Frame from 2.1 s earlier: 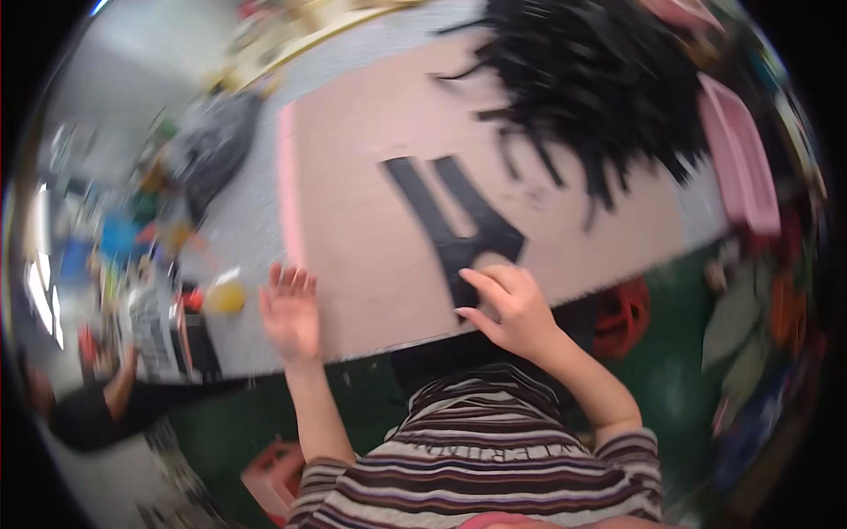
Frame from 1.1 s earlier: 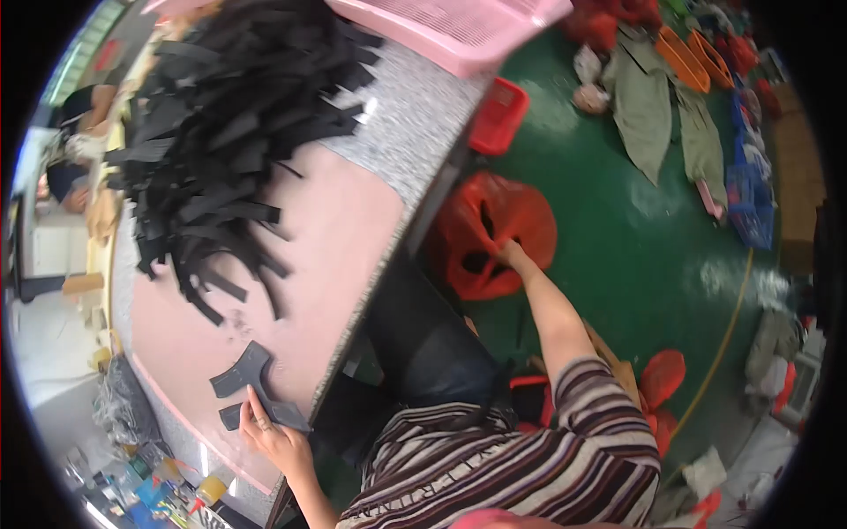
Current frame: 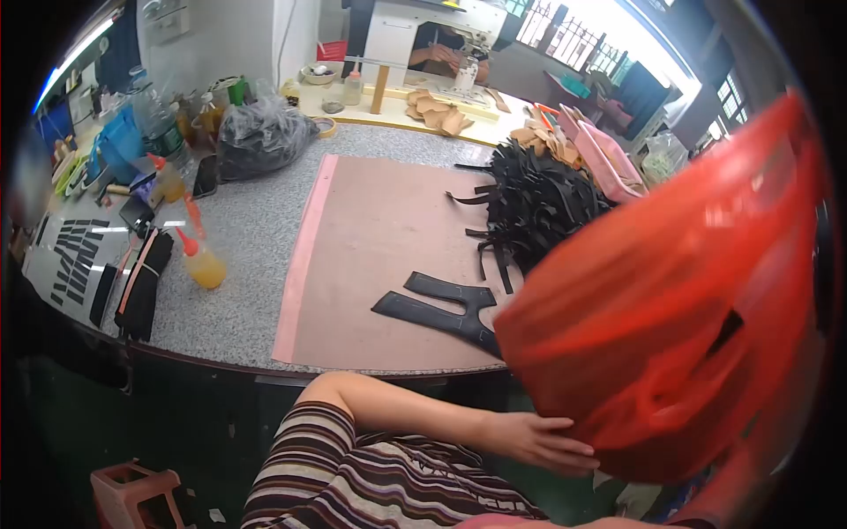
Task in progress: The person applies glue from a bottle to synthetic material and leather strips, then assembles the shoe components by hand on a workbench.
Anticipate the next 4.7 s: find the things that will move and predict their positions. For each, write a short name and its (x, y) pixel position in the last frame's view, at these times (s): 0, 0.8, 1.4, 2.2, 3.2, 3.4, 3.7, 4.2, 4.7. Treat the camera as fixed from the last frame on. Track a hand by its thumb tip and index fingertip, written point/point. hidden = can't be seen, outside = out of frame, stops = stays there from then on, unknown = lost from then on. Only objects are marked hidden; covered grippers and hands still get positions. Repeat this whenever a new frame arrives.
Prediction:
red plastic bag of black pieces: (668, 311) (306, 123) (326, 131) (309, 132) (332, 162) stops
yellow glue bottle with red nozzle: (203, 266) (203, 266) (203, 266) (203, 266) (182, 254) (171, 260) (174, 294) (350, 290) (348, 278)
stack of black leather shoe uppers: hidden hidden (331, 195) (440, 91) (453, 311) (458, 309) (463, 263) (448, 275) (466, 282)
left hand: (555, 450)/(588, 466) (361, 184)/(364, 150) (298, 247)/(288, 221) (329, 205)/(305, 167) (167, 252)/(177, 233) (163, 269)/(181, 235) (165, 308)/(185, 253) (401, 308)/(354, 239) (379, 303)/(371, 232)

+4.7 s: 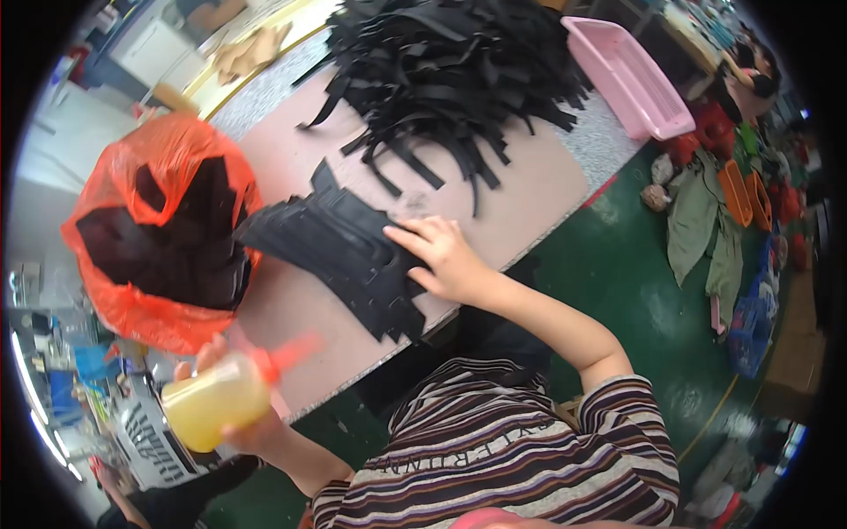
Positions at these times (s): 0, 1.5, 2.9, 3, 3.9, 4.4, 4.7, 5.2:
yellow glue bottle with red nozzle: (220, 397) (255, 308) stops
stack of black leather shoe uppers: (347, 254) (356, 229) (356, 229) (356, 229) (364, 245) (352, 226) stops
left hand: (228, 449)/(184, 369) (415, 122)/(414, 134) (350, 183)/(348, 182) (329, 256)/(329, 251) (363, 314)/(365, 306) (300, 241)/(306, 211) (387, 126)/(385, 130) (425, 82)/(420, 95)
right hand: (418, 272)/(392, 229) outside/(539, 3) outside (511, 10)/(510, 5) (438, 168)/(431, 177) (442, 156)/(450, 137) outside/(544, 6) outside/(520, 3)

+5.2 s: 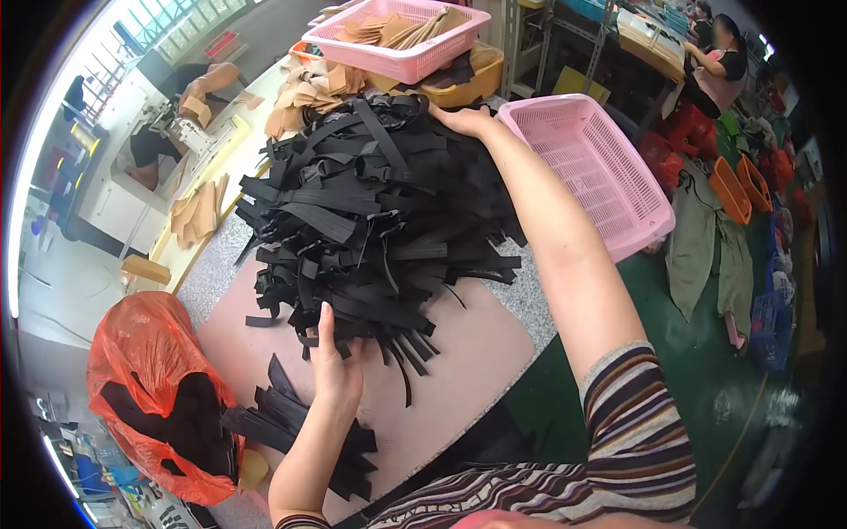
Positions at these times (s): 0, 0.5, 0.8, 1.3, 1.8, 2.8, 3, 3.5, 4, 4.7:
large pile of black straps: (377, 218) (379, 226) (381, 217) (382, 215) (357, 223) (278, 224) (271, 228) (283, 214) stops
left hand: (321, 308)/(332, 300) (310, 307)/(327, 303) (287, 302)/(318, 295) (299, 291)/(321, 282) (283, 264)/(310, 256) (201, 214)/(214, 232) (178, 222)/(173, 222) (325, 398)/(333, 386) (162, 266)/(148, 253) (379, 323)/(386, 296)
right hand: (420, 107)/(444, 100) (423, 101)/(445, 114) (419, 97)/(427, 105) (419, 109)/(416, 131) (379, 132)/(369, 163) (249, 265)/(271, 282) (233, 281)/(232, 305) (419, 272)/(416, 259) (445, 289)/(436, 267) (477, 211)/(524, 156)

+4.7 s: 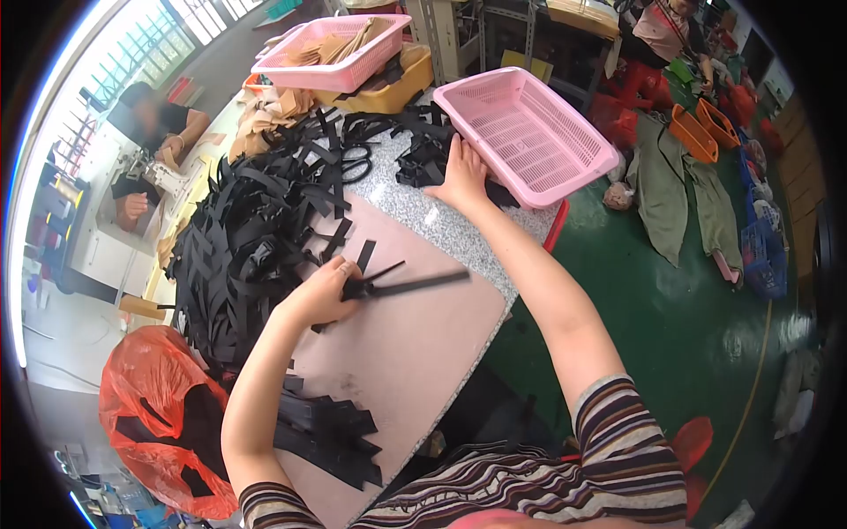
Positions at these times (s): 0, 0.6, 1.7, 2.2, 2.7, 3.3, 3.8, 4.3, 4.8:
yellow glue bottle with red nozzle: (268, 477) (268, 477) (268, 477) (268, 477) (268, 477) (268, 477) (268, 477) (291, 502) outside
stack of black leather shoe uppers: (324, 434) (324, 434) (324, 434) (324, 434) (324, 434) (324, 434) (324, 434) (312, 438) (289, 441)
large pile of black straps: (258, 238) (258, 238) (258, 238) (258, 238) (258, 238) (232, 285) (209, 408) stops
black strap with buckle: (364, 287) (343, 303) hidden hidden hidden hidden hidden hidden hidden
small bunch of black straps: (430, 159) (409, 173) hidden hidden hidden hidden hidden hidden hidden
small bunch of black straps: (371, 127) (371, 127) (371, 127) (365, 127) (304, 125) hidden hidden hidden hidden
left hand: (353, 303)/(355, 278) (238, 301)/(221, 243) (234, 314)/(225, 314) (345, 166)/(323, 152) (288, 138)/(284, 126) (175, 318)/(161, 285) (265, 525)/(253, 517) (306, 515)/(283, 504) outside
right hand: (427, 191)/(459, 132) (430, 195)/(436, 157) (358, 231)/(358, 216) (386, 140)/(407, 108) (306, 143)/(314, 127) (208, 295)/(184, 247) (364, 433)/(346, 418) (328, 441)/(299, 395) (295, 421)/(284, 401)

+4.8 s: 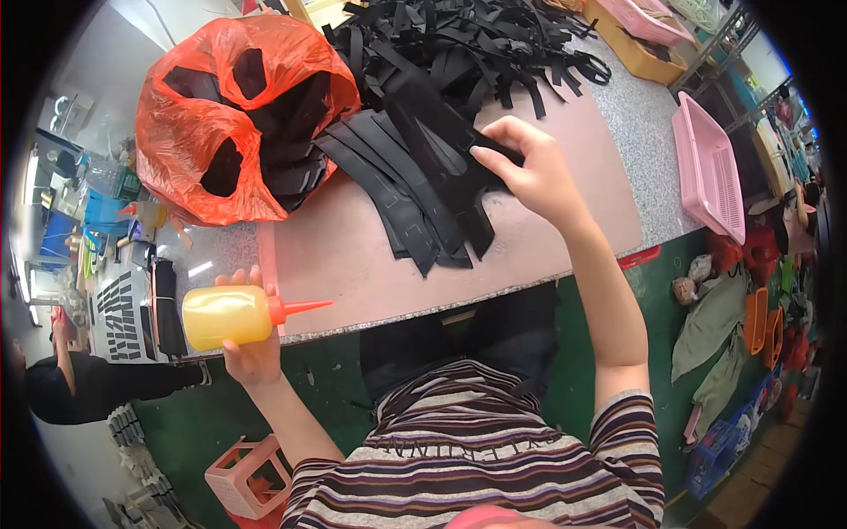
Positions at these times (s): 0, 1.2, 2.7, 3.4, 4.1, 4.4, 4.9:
yellow glue bottle with red nozzle: (232, 316) (282, 263) (254, 258) (269, 269) (319, 244) stops
stack of black leather shoe uppers: (423, 179) (416, 230) stops
black strap with buckle: hidden (413, 128) (413, 128) (413, 128) (459, 213) (467, 240) (451, 259)
left hand: (222, 345)/(222, 275) (310, 274)/(281, 246) (247, 262)/(238, 257) (282, 277)/(261, 266) (397, 284)/(412, 270) (423, 241)/(468, 243) (403, 240)/(448, 249)
right hand: (478, 158)/(483, 135) (453, 226)/(467, 189) (451, 223)/(447, 220) (458, 227)/(472, 199) (510, 246)/(500, 253) (490, 300)/(484, 306) (480, 313)/(475, 316)

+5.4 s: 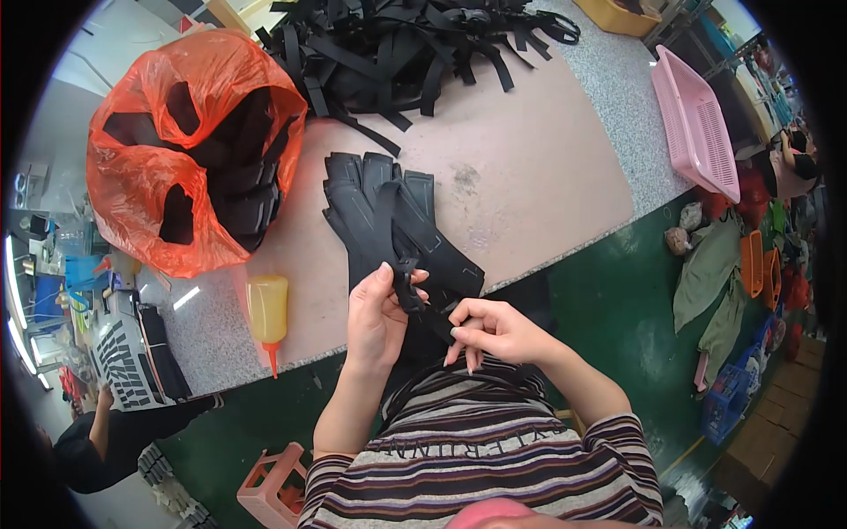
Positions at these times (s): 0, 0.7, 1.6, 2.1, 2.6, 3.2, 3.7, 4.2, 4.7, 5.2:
yellow glue bottle with red nozzle: (267, 309) (267, 309) (249, 314) (244, 304) (247, 306) (271, 306) (240, 260) (223, 266) (271, 260) (277, 246)
large pile of black straps: (390, 50) (390, 50) (390, 50) (364, 24) (371, 21) (396, 44) stops
black strap with buckle: (405, 284) outside hidden hidden hidden hidden hidden hidden hidden hidden
left hand: (375, 267)/(406, 270) outside/(274, 3) (273, 311)/(242, 292) (276, 311)/(243, 291) (278, 310)/(244, 291) (290, 310)/(270, 284) (264, 250)/(238, 218) (235, 273)/(221, 221) (303, 260)/(252, 225) (294, 236)/(264, 220)
right hand: (457, 330)/(453, 331) (475, 330)/(466, 330) (410, 128)/(413, 134) (330, 5)/(311, 11) (330, 6)/(319, 10) (422, 290)/(420, 237) (429, 280)/(423, 227) (432, 277)/(427, 229) (448, 281)/(441, 232) (447, 280)/(442, 231)

